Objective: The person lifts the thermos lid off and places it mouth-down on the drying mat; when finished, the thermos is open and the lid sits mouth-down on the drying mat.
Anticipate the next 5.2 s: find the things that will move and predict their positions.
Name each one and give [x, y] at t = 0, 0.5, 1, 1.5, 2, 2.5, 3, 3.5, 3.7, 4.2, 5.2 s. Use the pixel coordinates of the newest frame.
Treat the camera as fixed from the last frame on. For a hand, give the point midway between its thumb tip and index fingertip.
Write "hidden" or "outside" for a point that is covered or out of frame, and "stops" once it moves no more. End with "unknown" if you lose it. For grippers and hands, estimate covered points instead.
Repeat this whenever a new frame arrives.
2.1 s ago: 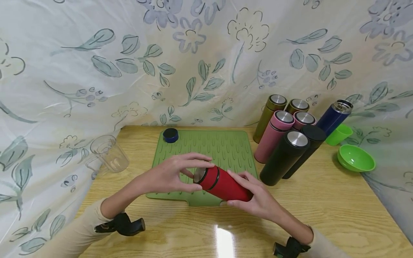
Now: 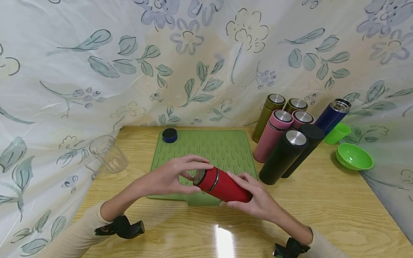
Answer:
red thermos body: [231, 188] [231, 188] [229, 189] [232, 186] [232, 187] [232, 187] [234, 189] [236, 188] [235, 187] [236, 186] [269, 195]
red lid with steel top: [205, 178] [205, 178] [204, 178] [207, 176] [207, 177] [208, 178] [210, 180] [211, 179] [211, 176] [209, 175] [188, 137]
left hand: [207, 180] [206, 179] [204, 179] [209, 177] [210, 179] [210, 178] [212, 181] [214, 180] [214, 177] [213, 176] [192, 137]
right hand: [229, 188] [229, 188] [228, 189] [230, 186] [230, 187] [231, 187] [233, 189] [234, 189] [233, 187] [234, 186] [271, 188]

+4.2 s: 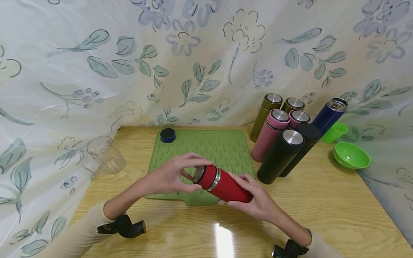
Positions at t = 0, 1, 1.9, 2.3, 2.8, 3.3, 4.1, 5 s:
red thermos body: [231, 188] [265, 198] [328, 183] [343, 167] [342, 145] [322, 127] [315, 119] [310, 114]
red lid with steel top: [204, 176] [185, 137] [192, 134] stops
left hand: [208, 178] [189, 137] [195, 134] stops
right hand: [230, 188] [266, 190] [337, 177] [353, 162] [350, 138] [329, 123] [323, 118] [319, 112]

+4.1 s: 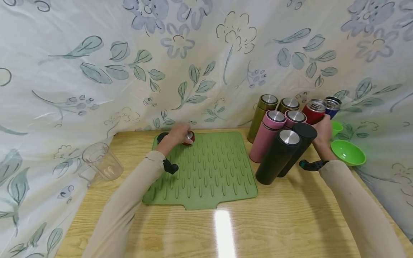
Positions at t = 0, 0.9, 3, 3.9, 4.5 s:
red thermos body: [310, 118] [306, 114] stops
black thermos body: [298, 150] [298, 150] [310, 175] [253, 188] [253, 192]
black thermos lid: [306, 132] [306, 132] [312, 151] [224, 182] [221, 189]
left hand: [191, 139] [192, 138] [221, 177] [223, 188] [221, 196]
right hand: [318, 117] [314, 112] [311, 165] [250, 187] [246, 194]

